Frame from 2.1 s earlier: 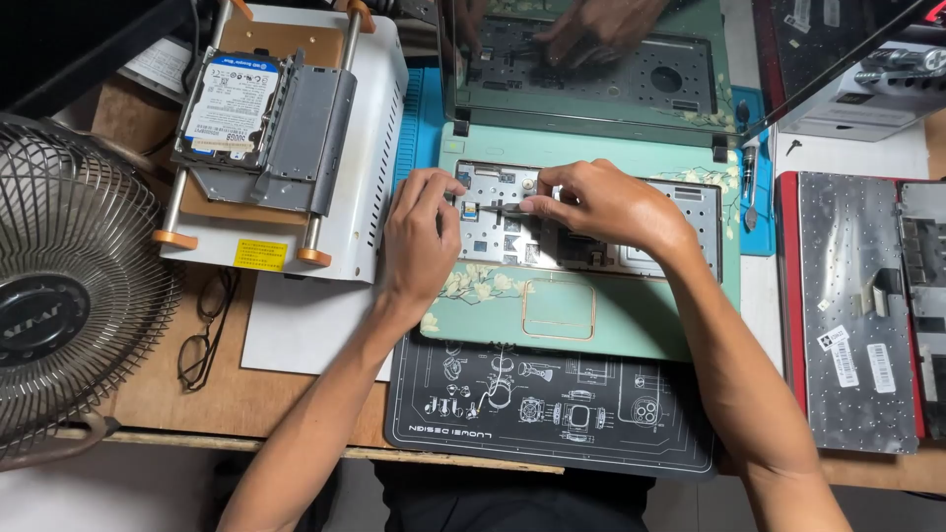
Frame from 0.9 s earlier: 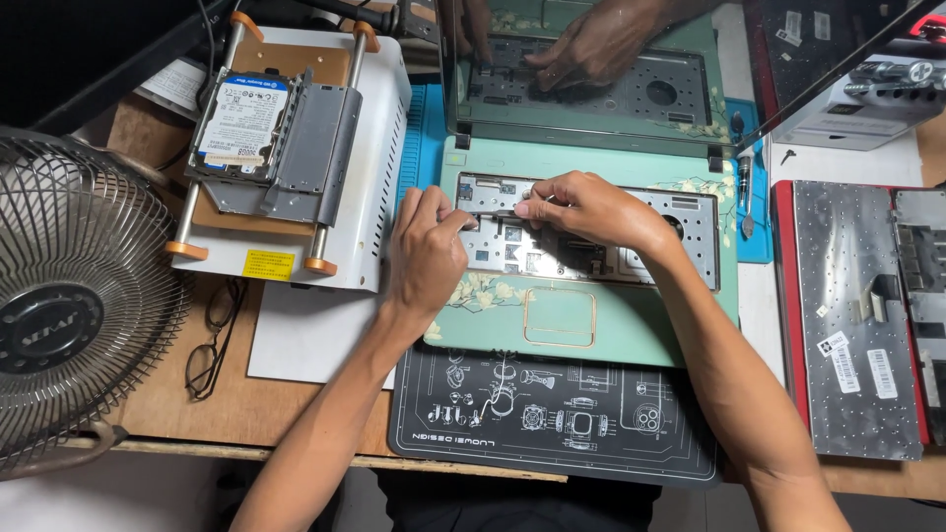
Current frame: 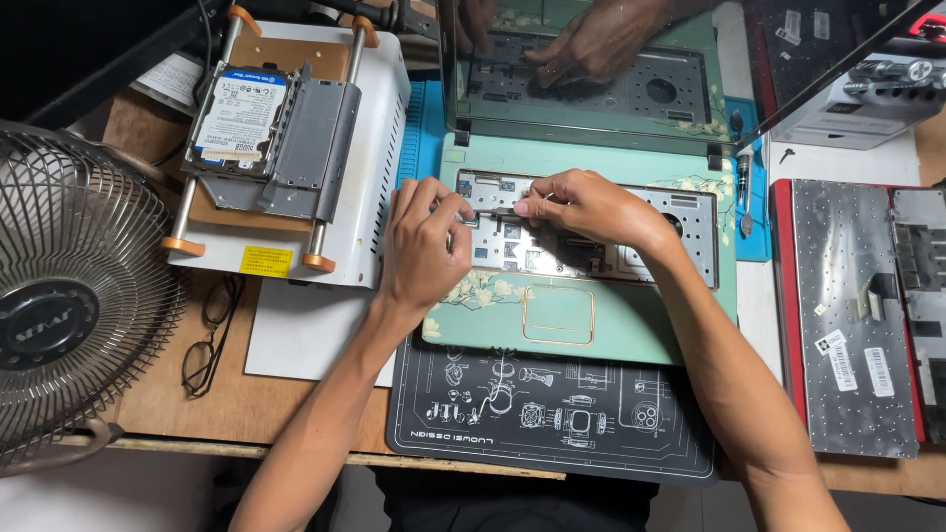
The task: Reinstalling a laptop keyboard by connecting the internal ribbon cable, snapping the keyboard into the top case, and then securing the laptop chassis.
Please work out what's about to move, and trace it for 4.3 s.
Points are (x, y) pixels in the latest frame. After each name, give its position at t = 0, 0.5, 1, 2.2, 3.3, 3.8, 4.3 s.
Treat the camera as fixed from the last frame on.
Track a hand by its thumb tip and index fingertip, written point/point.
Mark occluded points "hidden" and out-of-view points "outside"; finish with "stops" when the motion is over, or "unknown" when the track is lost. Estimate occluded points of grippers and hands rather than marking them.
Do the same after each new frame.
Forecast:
metal tweezers: (510, 213) (508, 215) (510, 217) (509, 219) (513, 218) (525, 222) (529, 218)
left hand: (452, 214)/(465, 223) (478, 209)/(476, 215) stops
right hand: (519, 207)/(534, 229) (519, 208)/(532, 231) (518, 210)/(532, 231) (520, 212)/(535, 230) (525, 211)/(538, 229) (533, 217)/(550, 231) (540, 214)/(556, 229)

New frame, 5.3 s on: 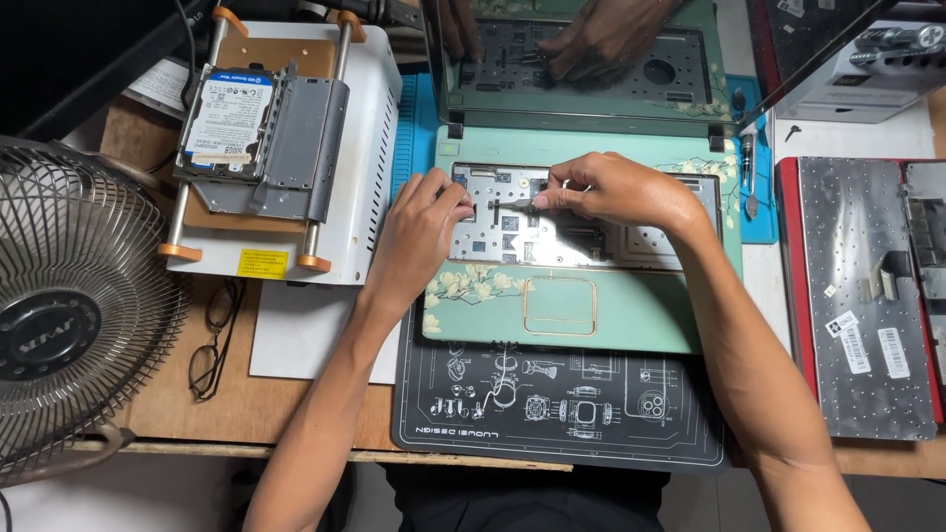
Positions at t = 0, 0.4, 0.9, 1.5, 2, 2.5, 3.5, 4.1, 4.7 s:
metal tweezers: (526, 204) (527, 203) (527, 203) (527, 204) (527, 204) (529, 202) (491, 229) (493, 253) (495, 242)
left hand: (473, 208)/(464, 212) (464, 205)/(465, 213) (460, 203)/(464, 214) (467, 207)/(467, 214) (455, 206)/(466, 215) (461, 207)/(465, 216) (452, 214)/(465, 219) (463, 206)/(463, 221) (443, 199)/(464, 202)
right hand: (537, 201)/(554, 215) (537, 200)/(555, 213) (535, 198)/(553, 212) (528, 199)/(553, 214) (530, 200)/(556, 214) (530, 198)/(558, 212) (496, 267)/(497, 242) (485, 283)/(474, 224) (492, 280)/(486, 228)

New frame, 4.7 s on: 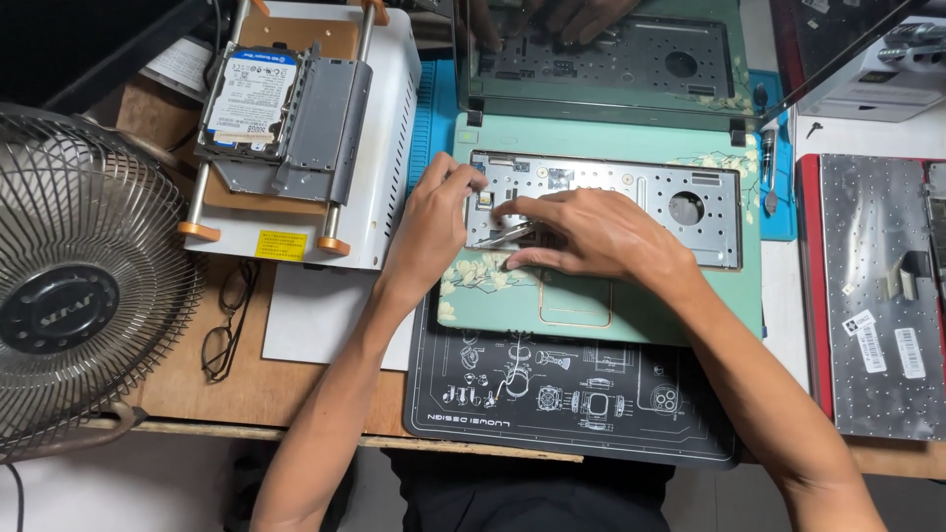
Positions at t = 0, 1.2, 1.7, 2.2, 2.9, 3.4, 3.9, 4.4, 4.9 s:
metal tweezers: (513, 235) (623, 219) (624, 222) (612, 224) (616, 224) (702, 214) (781, 240) (786, 241) (809, 243)
left hand: (461, 190)/(482, 194) (463, 215)/(481, 216) (464, 213)/(481, 215) stops
right hand: (509, 272)/(504, 220) (612, 236)/(632, 215) (620, 231)/(626, 220) (615, 231)/(616, 220) (614, 229)/(613, 218) (694, 229)/(690, 204) (783, 260)/(777, 239) (785, 258)/(783, 235) (804, 253)/(795, 234)

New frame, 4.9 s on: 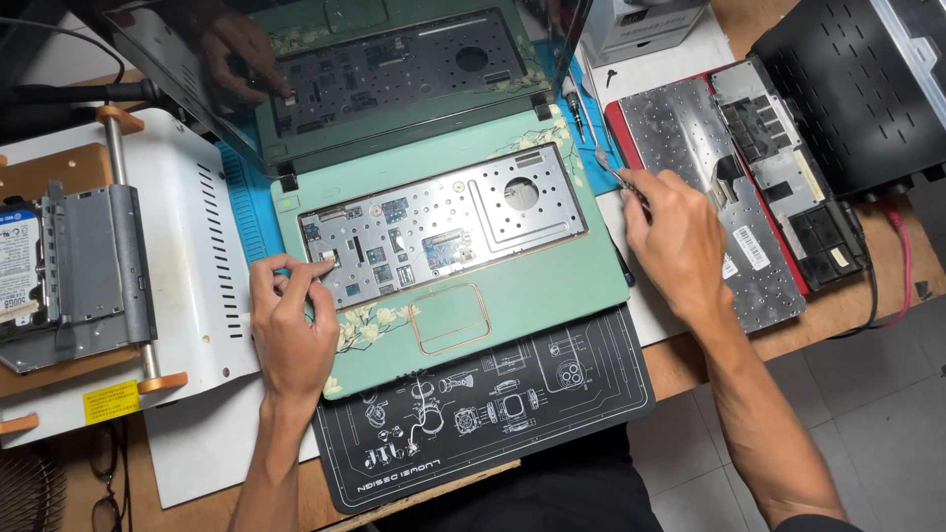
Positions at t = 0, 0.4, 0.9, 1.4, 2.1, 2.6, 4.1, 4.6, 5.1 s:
metal tweezers: (630, 188) (593, 235) (640, 191) (639, 196) (540, 236) (517, 245) stops
left hand: (307, 284)/(330, 271) (307, 281)/(328, 270) (308, 281)/(331, 272) (307, 283)/(330, 273) (305, 281)/(328, 272) (308, 279)/(329, 270) (455, 247)/(454, 239) (448, 277)/(459, 257) (444, 275)/(456, 251)
right hand: (628, 199)/(617, 183) (607, 245)/(586, 227) (639, 196)/(631, 183) (644, 211)/(636, 193) (560, 244)/(537, 234) (536, 247)/(513, 244) stops

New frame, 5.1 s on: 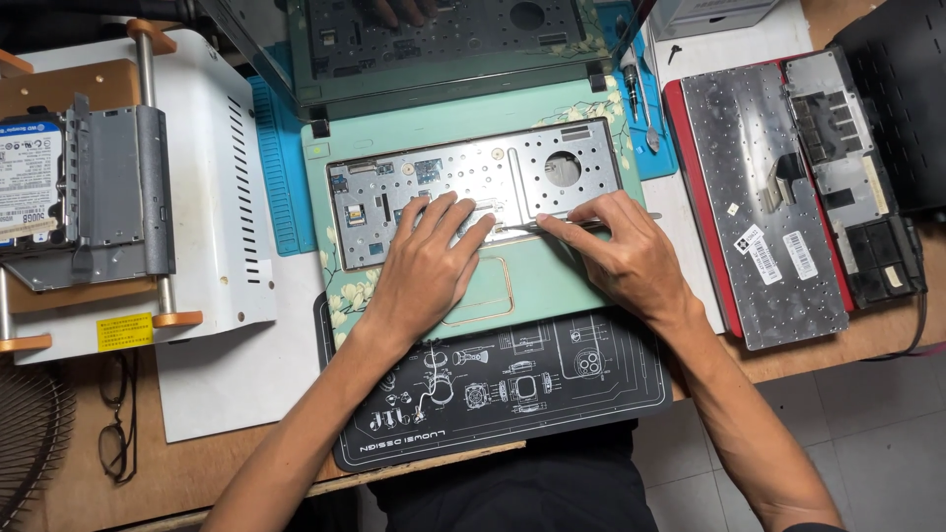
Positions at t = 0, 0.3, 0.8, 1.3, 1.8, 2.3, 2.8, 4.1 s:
metal tweezers: (553, 226) (554, 227) (554, 226) (557, 221) (559, 223) (555, 251) (539, 252) (489, 338)
left hand: (474, 248)/(490, 224) (473, 247)/(490, 223) (474, 250)/(489, 230) (477, 250)/(498, 236) (469, 245)/(496, 236) (466, 245)/(497, 234) (465, 247)/(493, 240) (447, 247)/(475, 238)
right hand: (572, 224)/(548, 225) (574, 224)/(550, 225) (577, 222)/(551, 224) (582, 226)/(549, 226) (582, 224)/(547, 222) (529, 266)/(525, 230) (499, 290)/(500, 234) (484, 368)/(455, 358)

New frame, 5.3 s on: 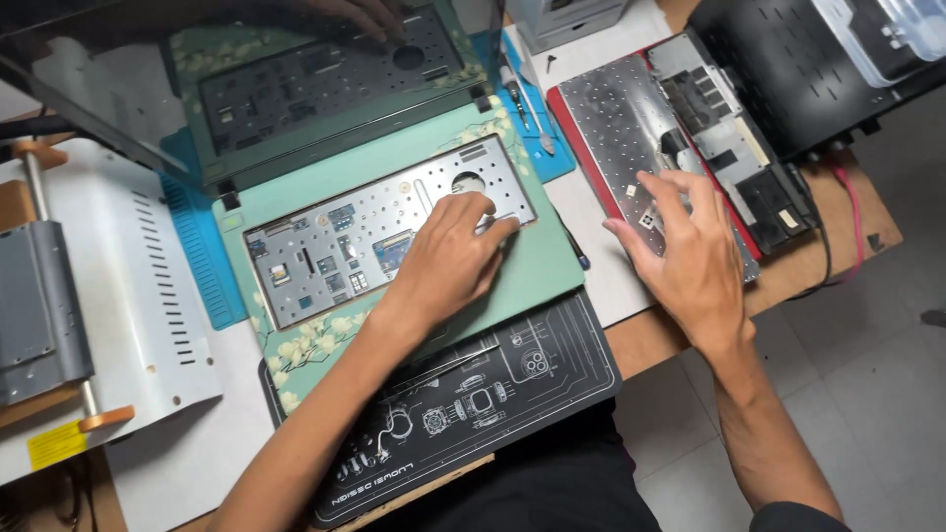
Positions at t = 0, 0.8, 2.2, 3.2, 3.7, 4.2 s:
laptop keyboard with silver metal backing: (650, 170) (643, 185) (423, 293) (412, 299) (419, 311) (429, 303)
left hand: (495, 248)/(506, 228) (556, 254)/(567, 239) (419, 279)/(417, 270) (368, 251)/(388, 230) (379, 264)/(396, 245) (388, 250)/(389, 239)
right hand: (609, 224)/(642, 178) (668, 269)/(659, 211) (489, 324)/(455, 315) (415, 247)/(389, 247) (420, 263)/(418, 259) (420, 241)/(410, 245)

